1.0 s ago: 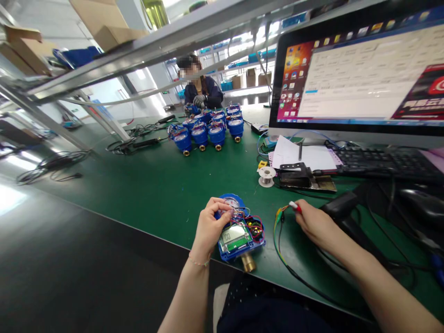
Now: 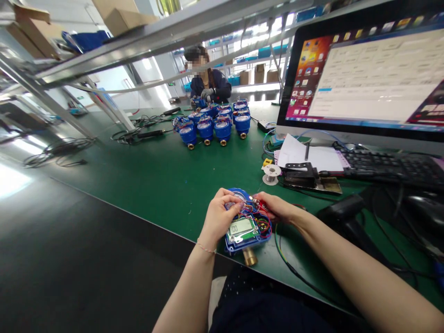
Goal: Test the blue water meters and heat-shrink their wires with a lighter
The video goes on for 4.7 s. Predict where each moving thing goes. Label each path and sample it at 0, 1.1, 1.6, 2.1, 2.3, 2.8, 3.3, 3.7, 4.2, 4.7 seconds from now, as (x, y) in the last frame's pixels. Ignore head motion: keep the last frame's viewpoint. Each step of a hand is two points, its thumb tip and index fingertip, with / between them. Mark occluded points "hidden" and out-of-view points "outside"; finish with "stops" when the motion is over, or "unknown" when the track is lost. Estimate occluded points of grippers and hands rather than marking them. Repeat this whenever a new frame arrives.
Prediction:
right hand: (252, 196)/(268, 212) (253, 197)/(268, 213) (254, 198)/(268, 213) (251, 197)/(265, 211) (250, 197)/(263, 210) (249, 197)/(262, 208) (248, 196)/(259, 207) (245, 191)/(262, 207) (245, 192)/(261, 207) (248, 198)/(257, 207)

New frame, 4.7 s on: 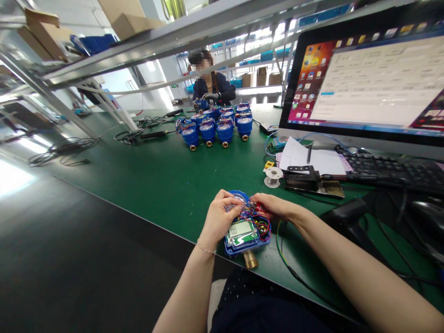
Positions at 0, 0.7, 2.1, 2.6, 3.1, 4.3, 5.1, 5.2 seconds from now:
red lighter: (261, 208) (261, 208) (263, 210) (263, 211) (263, 211) hidden (282, 198) (282, 198)
left hand: (244, 206)/(245, 207) (244, 206)/(245, 207) (244, 206)/(245, 207) (243, 206)/(244, 207) (243, 206)/(244, 207) (240, 205)/(239, 205) (238, 201)/(237, 203) (227, 198)/(229, 192)
right hand: (250, 201)/(258, 209) (246, 194)/(261, 209) (252, 197)/(268, 215) (253, 201)/(266, 215) (253, 198)/(268, 217) (262, 206)/(258, 201) (251, 200)/(249, 204) (262, 197)/(258, 192)

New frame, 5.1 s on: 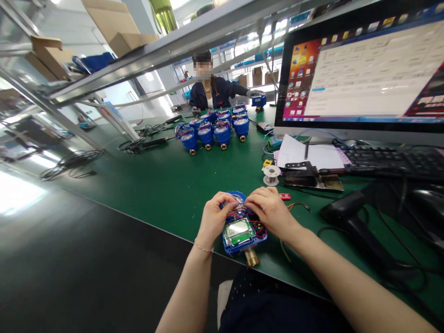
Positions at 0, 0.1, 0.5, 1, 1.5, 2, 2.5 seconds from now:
blue water meter with open LCD housing: (241, 228) (240, 225) (241, 226) (249, 213) stops
test cable with yellow and green clips: (289, 209) (289, 209) (286, 213) (287, 217) (282, 294) (257, 277) (255, 256)
left hand: (236, 201)/(235, 202) (224, 198)/(226, 193) (226, 256)/(219, 195) (257, 237)/(229, 203) (282, 254)/(279, 235) (252, 233)/(254, 230) (250, 231)/(256, 228)
right hand: (247, 198)/(246, 203) (257, 194)/(254, 190) (314, 213)/(309, 208) (300, 224)/(288, 222) (314, 320)/(291, 325) (295, 309)/(276, 317) (323, 280)/(311, 274)

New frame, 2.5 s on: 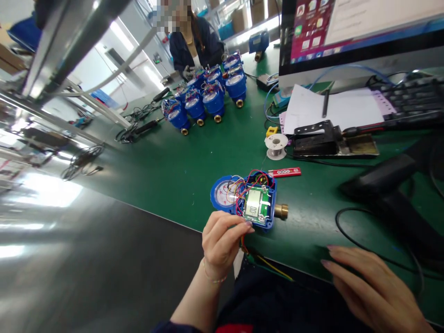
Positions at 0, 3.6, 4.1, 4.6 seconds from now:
test cable with yellow and green clips: (253, 259) hidden hidden (252, 249)
black handheld barcode scanner: (382, 180) (382, 180) (382, 180) (369, 218)
right hand: (341, 276)/(325, 269) outside (435, 191)/(440, 183) (399, 250)/(385, 240)

